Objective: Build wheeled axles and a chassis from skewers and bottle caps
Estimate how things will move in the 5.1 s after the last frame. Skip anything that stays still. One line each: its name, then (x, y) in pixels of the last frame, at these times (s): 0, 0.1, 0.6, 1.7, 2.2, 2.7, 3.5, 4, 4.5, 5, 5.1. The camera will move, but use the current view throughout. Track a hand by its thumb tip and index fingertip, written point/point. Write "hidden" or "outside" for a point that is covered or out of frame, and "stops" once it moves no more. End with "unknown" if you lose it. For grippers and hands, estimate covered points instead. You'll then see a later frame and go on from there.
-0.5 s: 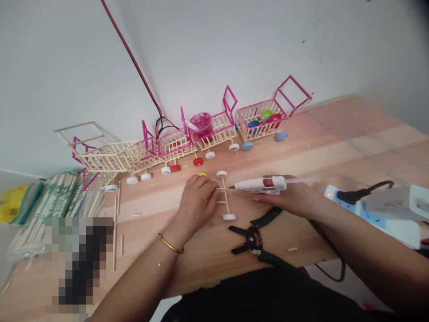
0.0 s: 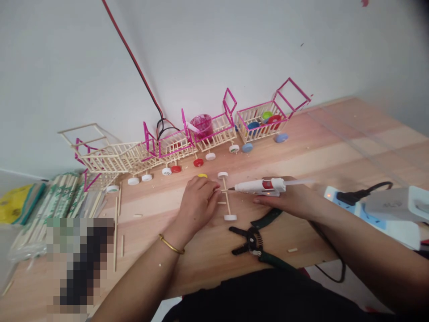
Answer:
white hot glue gun: (261, 186) (262, 186) (262, 186) (267, 168) (278, 177) stops
left hand: (219, 190)/(221, 188) (219, 190)/(221, 188) (216, 195)/(217, 188) (214, 195)/(216, 190) (209, 196)/(215, 192) (202, 196)/(208, 195) (213, 193)/(216, 190) (214, 193)/(215, 192) stops
right hand: (255, 196)/(261, 197) (255, 197)/(260, 196) (254, 196)/(260, 197) (263, 189)/(262, 186) (233, 190)/(232, 190) (236, 189)/(234, 189) (232, 192)/(227, 191) stops

